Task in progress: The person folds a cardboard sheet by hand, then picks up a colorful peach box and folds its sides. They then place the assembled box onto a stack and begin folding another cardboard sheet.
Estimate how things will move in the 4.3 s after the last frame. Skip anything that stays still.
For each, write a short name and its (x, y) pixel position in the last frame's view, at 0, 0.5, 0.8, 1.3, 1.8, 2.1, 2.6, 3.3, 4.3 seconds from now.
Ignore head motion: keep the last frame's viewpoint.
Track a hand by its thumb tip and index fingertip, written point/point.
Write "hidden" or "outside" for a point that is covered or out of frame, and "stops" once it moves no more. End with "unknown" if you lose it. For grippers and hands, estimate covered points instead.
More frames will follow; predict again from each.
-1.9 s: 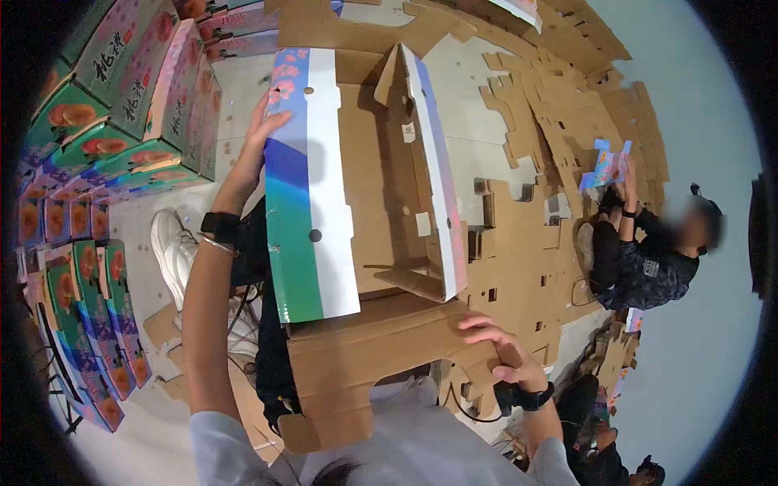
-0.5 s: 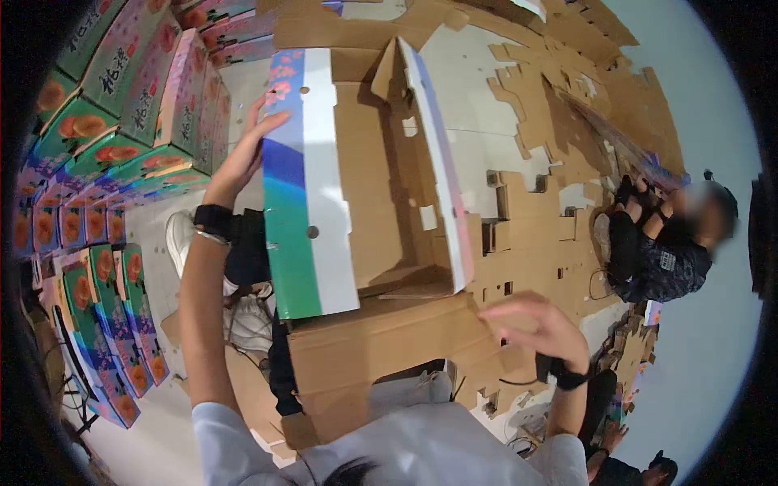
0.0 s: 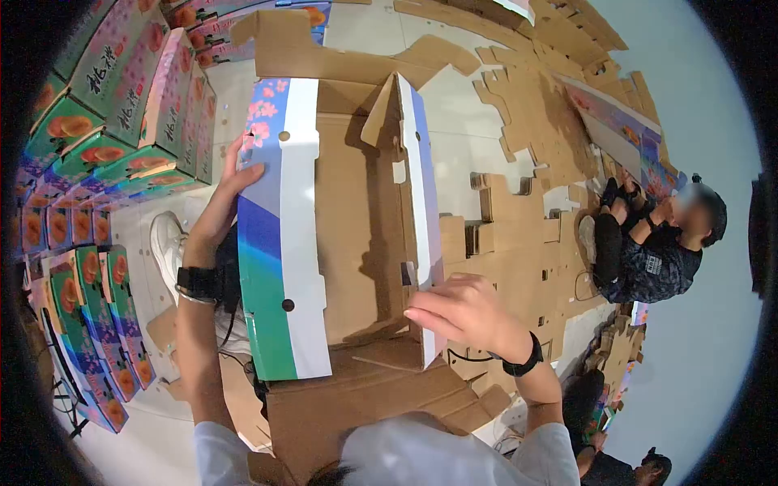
colorful cardboard peach box: (346, 237) (355, 232) (360, 228) (359, 229) (362, 227) (366, 228) (367, 225) stops
left hand: (258, 165)/(255, 135) (254, 165)/(248, 137) (250, 166)/(248, 142) (250, 167)/(252, 144) (249, 171)/(254, 154) (254, 164)/(250, 137) (251, 168)/(247, 144) (247, 168)/(246, 145) (246, 172)/(249, 152)
right hand: (415, 314)/(421, 307) (467, 307)/(483, 304) (507, 297)/(508, 273) (454, 307)/(461, 284) (466, 296)/(462, 290) (485, 300)/(478, 292) (433, 123)/(441, 108) (410, 136)/(414, 130) (446, 341)/(451, 344)

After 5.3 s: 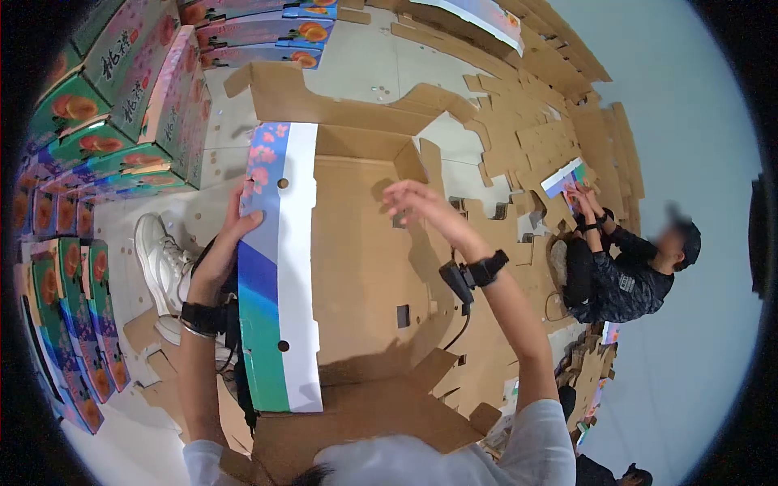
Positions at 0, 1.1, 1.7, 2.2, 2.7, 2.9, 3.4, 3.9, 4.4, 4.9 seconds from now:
colorful cardboard peach box: (353, 270) (349, 266) (351, 225) (352, 225) (354, 229) (353, 229) (357, 257) stops
left hand: (257, 213)/(255, 182) (258, 213)/(248, 179) (253, 171)/(243, 150) (249, 172)/(250, 158) (251, 176)/(252, 162) (254, 172)/(251, 156) (275, 206)/(258, 174) (293, 200)/(271, 159) (343, 273)/(332, 175) (347, 273)/(356, 178)
right hand: (401, 192)/(386, 193) (421, 185)/(420, 165) (433, 300)/(424, 280) (459, 301)/(427, 325) (430, 341)/(415, 335) (465, 302)/(453, 295) (351, 239)/(343, 215) (305, 292)/(293, 246) (315, 305)/(292, 261) (318, 282)/(303, 228)

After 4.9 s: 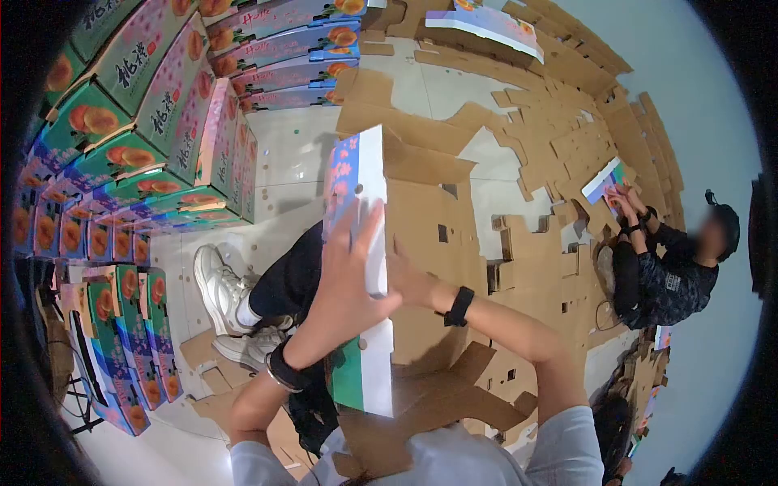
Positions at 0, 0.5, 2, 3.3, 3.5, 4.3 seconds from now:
colorful cardboard peach box: (394, 275) (384, 270) (376, 275) (374, 274) (376, 274) (381, 269)
left hand: (387, 291)/(386, 209) (250, 269)/(245, 213) (326, 424)/(319, 419) (213, 350)/(225, 364) (191, 334)/(188, 325) (340, 190)/(339, 161)
right hand: (366, 302)/(350, 254) (355, 284)/(346, 245) (339, 253)/(329, 225) (341, 250)/(332, 223) (342, 249)/(331, 221) (336, 259)/(330, 228)

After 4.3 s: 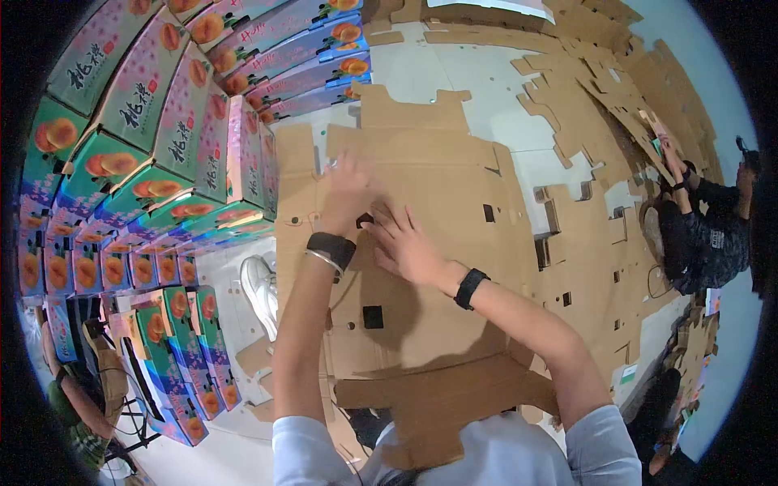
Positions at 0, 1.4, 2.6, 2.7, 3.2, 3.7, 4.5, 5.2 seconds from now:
colorful cardboard peach box: (425, 258) (426, 259) (425, 259) (425, 259) (423, 261) (423, 260) (425, 265) (421, 228)
left hand: (373, 184)/(367, 155) (332, 181)/(313, 165) (358, 245)/(345, 205) (383, 329)/(384, 287) (401, 403)/(416, 393) (393, 399)/(414, 393) (375, 324)/(383, 284) (365, 263)/(383, 232)

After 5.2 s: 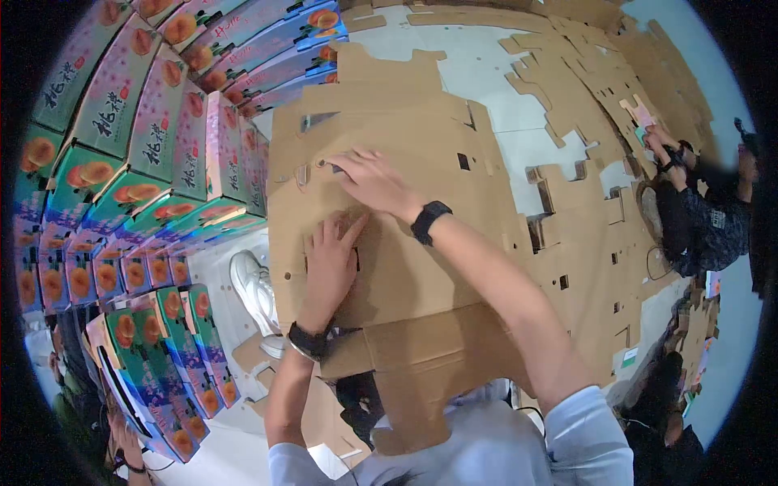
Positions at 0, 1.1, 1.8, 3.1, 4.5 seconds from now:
left hand: (347, 253)/(364, 219) (349, 253)/(361, 217) (347, 253)/(356, 216) (346, 239)/(342, 206) (347, 240)/(345, 206)
right hand: (346, 177)/(332, 158) (511, 299)/(499, 287) (536, 285)/(522, 270) (519, 353)/(510, 306) (537, 389)/(534, 383)

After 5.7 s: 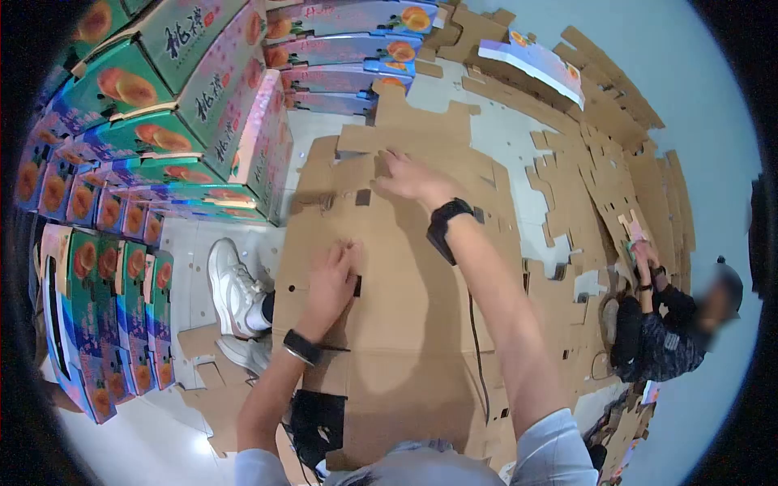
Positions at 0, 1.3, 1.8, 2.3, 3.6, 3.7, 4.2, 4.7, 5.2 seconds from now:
right hand: (378, 180)/(385, 155) (475, 199)/(480, 187) (507, 319)/(509, 302) (512, 334)/(504, 335) (489, 315)/(513, 296) (481, 320)/(508, 294) (483, 325)/(509, 298) (483, 327)/(502, 296) (475, 318)/(500, 295)

